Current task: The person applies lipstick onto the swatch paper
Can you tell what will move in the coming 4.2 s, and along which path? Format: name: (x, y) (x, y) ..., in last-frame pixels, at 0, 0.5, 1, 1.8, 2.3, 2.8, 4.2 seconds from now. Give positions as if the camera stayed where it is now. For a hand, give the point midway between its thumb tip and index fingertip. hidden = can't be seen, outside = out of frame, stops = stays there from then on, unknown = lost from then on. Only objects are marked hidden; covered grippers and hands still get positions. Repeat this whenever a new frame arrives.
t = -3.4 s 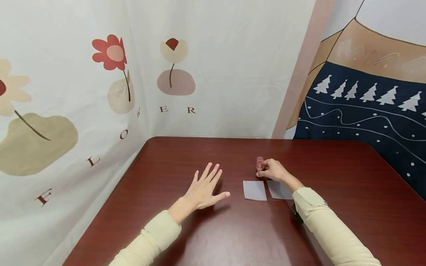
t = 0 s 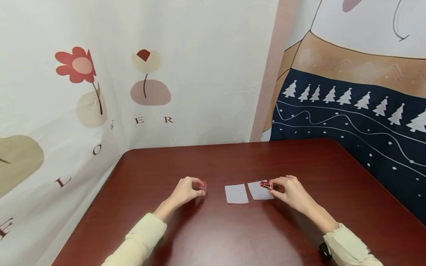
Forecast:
gold lipstick tube: (268, 185) (267, 184) (259, 181) (249, 186) (247, 186) (247, 186) (251, 179)
left hand: (199, 191) (194, 190) (223, 188) (244, 181) (242, 181) (240, 180) (225, 192)
right hand: (264, 189) (263, 189) (258, 188) (245, 191) (244, 188) (245, 189) (248, 179)

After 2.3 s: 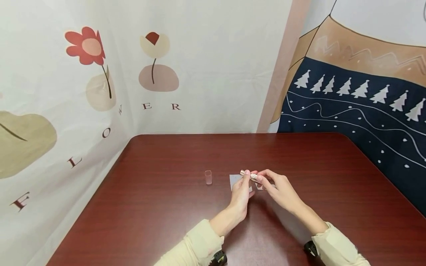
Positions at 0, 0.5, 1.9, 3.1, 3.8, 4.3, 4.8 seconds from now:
gold lipstick tube: (253, 177) (252, 177) (257, 171) (249, 169) stops
left hand: (247, 172) (246, 171) (230, 182) stops
right hand: (250, 179) (250, 180) (254, 170) (242, 167) (243, 168) stops

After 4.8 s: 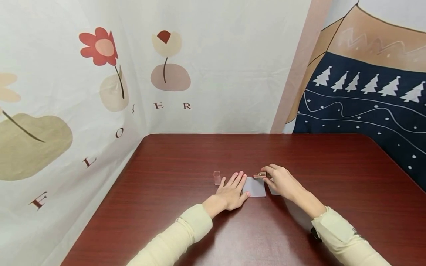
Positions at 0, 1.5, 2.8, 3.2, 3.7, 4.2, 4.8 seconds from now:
right hand: (256, 175) (258, 177) (259, 180) stops

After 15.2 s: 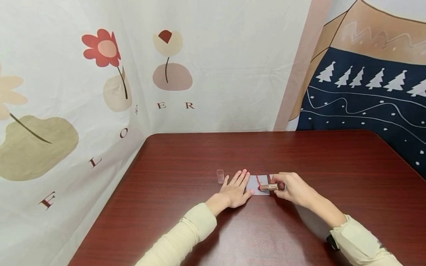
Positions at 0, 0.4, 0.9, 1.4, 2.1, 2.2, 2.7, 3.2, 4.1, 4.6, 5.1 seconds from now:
gold lipstick tube: (270, 187) (271, 188) (271, 189) (271, 191) (272, 192) (271, 192) (271, 193) (271, 194) (283, 188) (290, 183) (303, 180)
right hand: (269, 190) (269, 191) (269, 192) (270, 194) (270, 195) (271, 196) (270, 196) (270, 197) (281, 191) (289, 187) (300, 184)

